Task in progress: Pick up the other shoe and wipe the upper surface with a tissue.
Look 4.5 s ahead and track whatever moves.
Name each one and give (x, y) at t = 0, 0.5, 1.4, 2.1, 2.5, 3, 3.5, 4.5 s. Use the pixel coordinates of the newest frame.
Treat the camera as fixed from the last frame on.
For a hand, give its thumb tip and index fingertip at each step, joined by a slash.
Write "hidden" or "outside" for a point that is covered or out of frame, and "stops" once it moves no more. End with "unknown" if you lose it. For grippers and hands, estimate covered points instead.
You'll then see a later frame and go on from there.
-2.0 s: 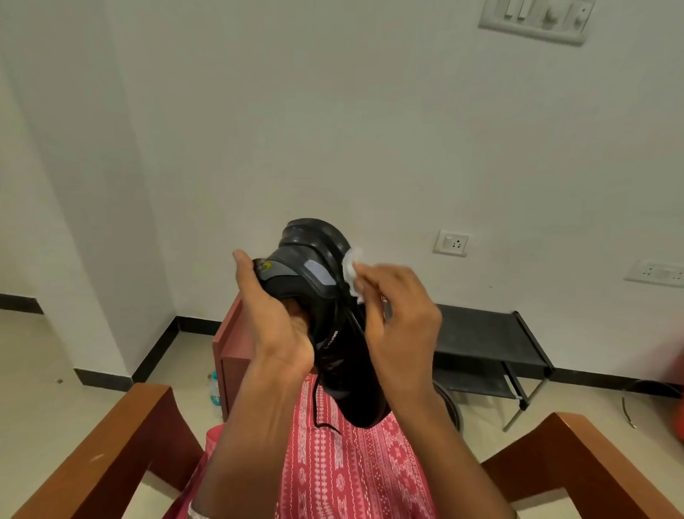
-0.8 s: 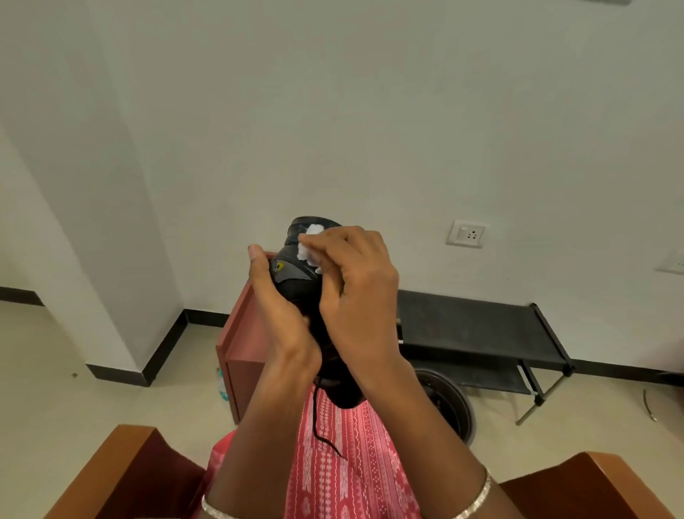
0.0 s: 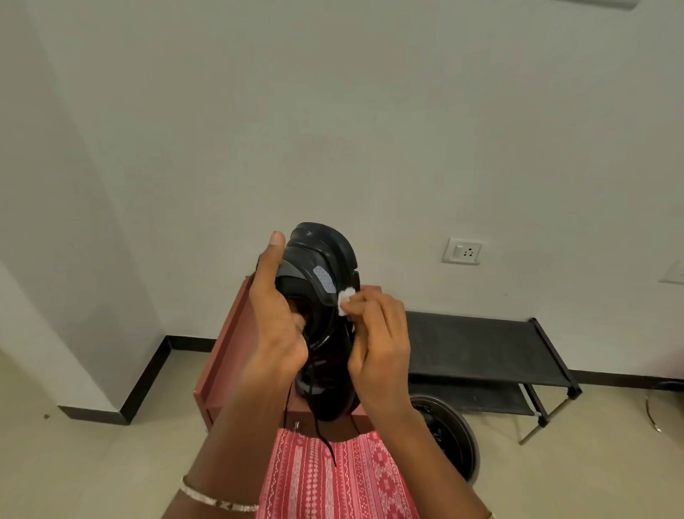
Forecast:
black sneaker: (321, 302) (289, 306) (266, 337) (261, 341) stops
black sneaker: hidden (316, 353) (316, 353) (317, 336) (317, 335) (307, 313) (334, 293) (344, 265)
crumpled white tissue: (345, 300) (390, 331) (348, 360) (375, 359) (375, 366) (354, 342) (334, 293) (319, 338)
left hand: (287, 236)/(315, 249) (320, 290)/(312, 297) (253, 372)/(263, 352) (319, 314)/(328, 332) (321, 315)/(329, 324) (297, 327)/(302, 316) (303, 313)/(330, 301) (297, 279)/(356, 292)
right hand: (365, 312)/(350, 303) (394, 332)/(391, 324) (352, 360)/(349, 349) (380, 357)/(380, 347) (381, 364)/(383, 347) (359, 355)/(361, 334) (339, 302)/(338, 281) (323, 342)/(324, 332)

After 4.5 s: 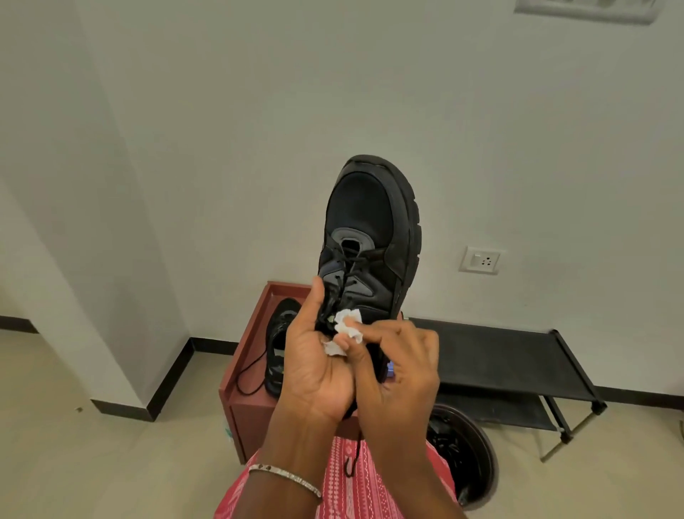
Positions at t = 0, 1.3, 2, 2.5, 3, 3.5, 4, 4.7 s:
black sneaker: (366, 268) (352, 275) (345, 279) (358, 280) (357, 278) (351, 289) (346, 290) (341, 287)
crumpled white tissue: (345, 330) (345, 324) (322, 318) (349, 290) (351, 291) (355, 283) (355, 288) (347, 289)
left hand: (325, 277)/(379, 291) (335, 286)/(366, 288) (319, 287)/(350, 285) (334, 283)/(363, 281) (334, 283)/(365, 281) (332, 285)/(367, 283) (322, 284)/(357, 281) (310, 287)/(354, 284)
right hand: (349, 333)/(349, 325) (364, 317)/(343, 304) (341, 327)/(335, 314) (368, 298)/(360, 286) (372, 306)/(361, 287) (380, 297)/(367, 278) (377, 309)/(365, 285) (373, 310)/(358, 285)

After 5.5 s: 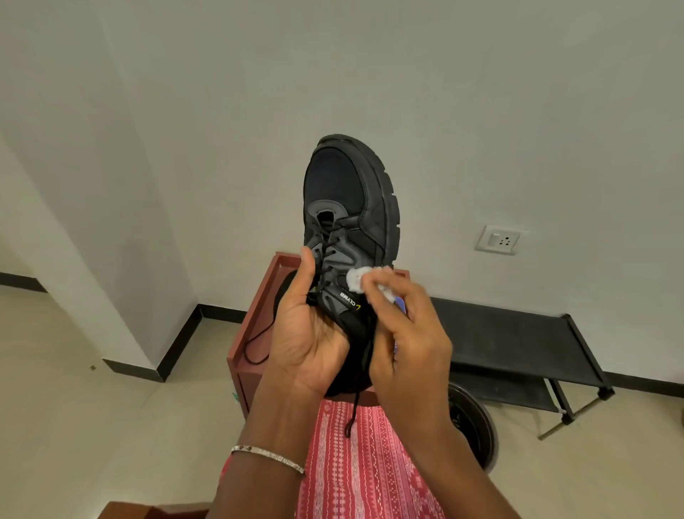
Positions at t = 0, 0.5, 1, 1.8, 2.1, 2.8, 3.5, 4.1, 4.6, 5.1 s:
black sneaker: (349, 257) (338, 261) (353, 268) (363, 273) (354, 271) (342, 276) (322, 269) (329, 277) (328, 276) (337, 285)
crumpled white tissue: (360, 279) (352, 330) (347, 348) (368, 306) (361, 325) (368, 356) (348, 319) (354, 306) (325, 327) (358, 320)
left hand: (314, 256)/(366, 257) (303, 256)/(352, 255) (318, 263)/(372, 264) (335, 265)/(381, 266) (317, 264)/(368, 269) (309, 268)/(349, 261) (288, 260)/(332, 255) (297, 263)/(344, 258) (295, 262)/(347, 261) (301, 270)/(355, 267)
right hand: (386, 315)/(372, 276) (353, 334)/(355, 320) (356, 341)/(346, 326) (387, 316)/(378, 290) (375, 330)/(373, 309) (377, 359)/(371, 345) (360, 328)/(352, 309) (370, 318)/(361, 292) (345, 326)/(327, 303) (379, 331)/(368, 305)

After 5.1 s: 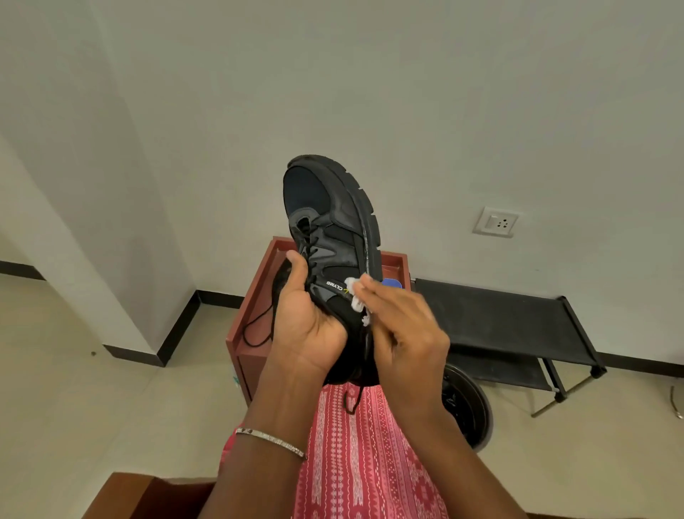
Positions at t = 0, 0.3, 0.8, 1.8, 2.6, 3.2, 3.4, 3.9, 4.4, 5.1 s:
black sneaker: (335, 262) (323, 264) (324, 270) (333, 273) (362, 290) (375, 295) (369, 292) (363, 280) (363, 286) (361, 293)
crumpled white tissue: (356, 296) (351, 324) (348, 307) (374, 303) (398, 292) (395, 270) (376, 283) (360, 282) (349, 297) (400, 258)
left hand: (298, 248)/(352, 244) (283, 252)/(327, 240) (286, 258)/(336, 248) (303, 260)/(347, 248) (334, 264)/(380, 266) (355, 266)/(398, 272) (353, 268)/(395, 278) (357, 268)/(381, 281) (351, 269)/(379, 286) (354, 272)/(383, 277)
right hand: (376, 307)/(365, 281) (371, 337)/(362, 313) (372, 321)/(362, 298) (387, 312)/(382, 287) (412, 295)/(403, 279) (413, 282)/(401, 259) (397, 290)/(384, 276) (376, 302)/(369, 287) (368, 313)/(358, 301) (419, 269)/(411, 256)

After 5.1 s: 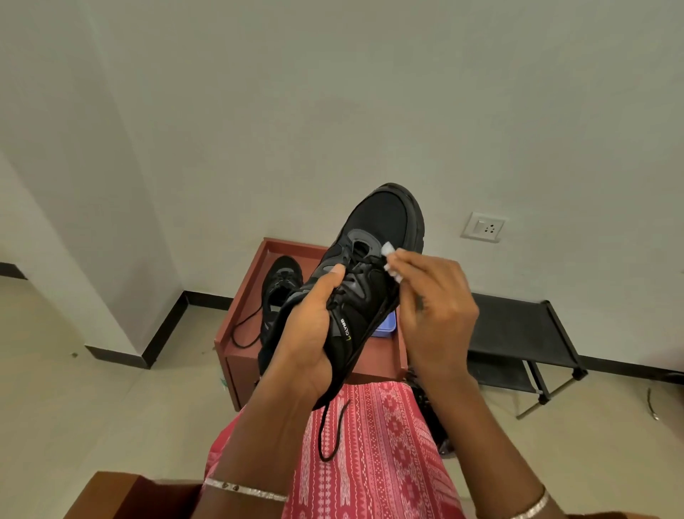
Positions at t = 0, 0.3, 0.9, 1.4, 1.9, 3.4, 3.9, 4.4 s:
black sneaker: (352, 292) (348, 286) (350, 292) (350, 293) (355, 295) (339, 297) (347, 299) (357, 302)
crumpled white tissue: (390, 258) (336, 304) (374, 272) (375, 271) (380, 261) (346, 329) (375, 284) (403, 252)
left hand: (344, 271)/(373, 277) (337, 269)/(367, 284) (335, 268)/(365, 276) (333, 268)/(364, 278) (338, 268)/(366, 276) (318, 269)/(352, 278) (329, 271)/(364, 276) (343, 274)/(367, 284)
right hand: (409, 269)/(400, 256) (356, 321)/(351, 309) (393, 282)/(387, 272) (392, 276)/(385, 258) (398, 267)/(394, 253) (366, 339)/(356, 322) (392, 294)/(386, 278) (421, 255)/(414, 242)

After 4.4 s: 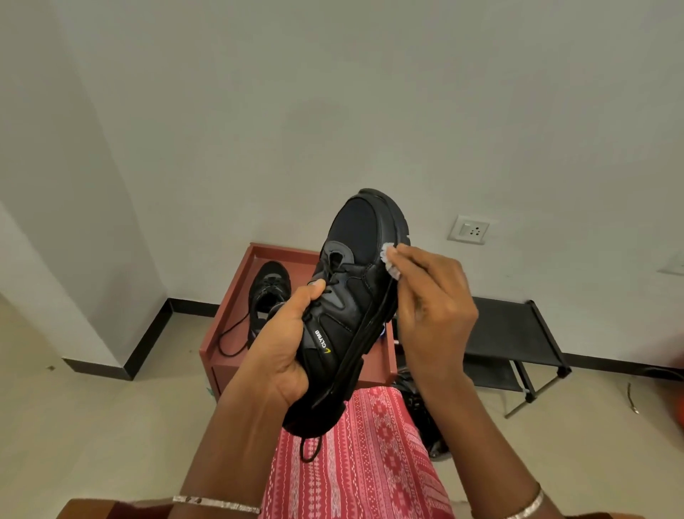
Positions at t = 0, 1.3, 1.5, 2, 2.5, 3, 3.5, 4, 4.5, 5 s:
black sneaker: (344, 310) (340, 313) (333, 310) (333, 313) (334, 313) (314, 304) (300, 294) (298, 295) (294, 295) (302, 298)
crumpled white tissue: (390, 259) (407, 241) (365, 283) (383, 255) (365, 259) (365, 269) (401, 243) (366, 250) (402, 245) (390, 241)
left hand: (330, 282)/(354, 291) (332, 288)/(350, 296) (317, 286)/(338, 295) (317, 287)/(336, 295) (328, 290)/(345, 300) (329, 283)/(333, 281) (343, 285)/(343, 287) (349, 292)/(351, 300) (349, 303)/(325, 347) (363, 295)/(355, 275)
right hand: (407, 262)/(401, 249) (423, 247)/(417, 233) (386, 296)/(381, 280) (401, 272)/(392, 250) (385, 265)/(376, 253) (384, 281)/(374, 266) (417, 257)/(409, 238) (398, 253)/(379, 245) (422, 260)/(401, 236) (410, 258)/(396, 237)

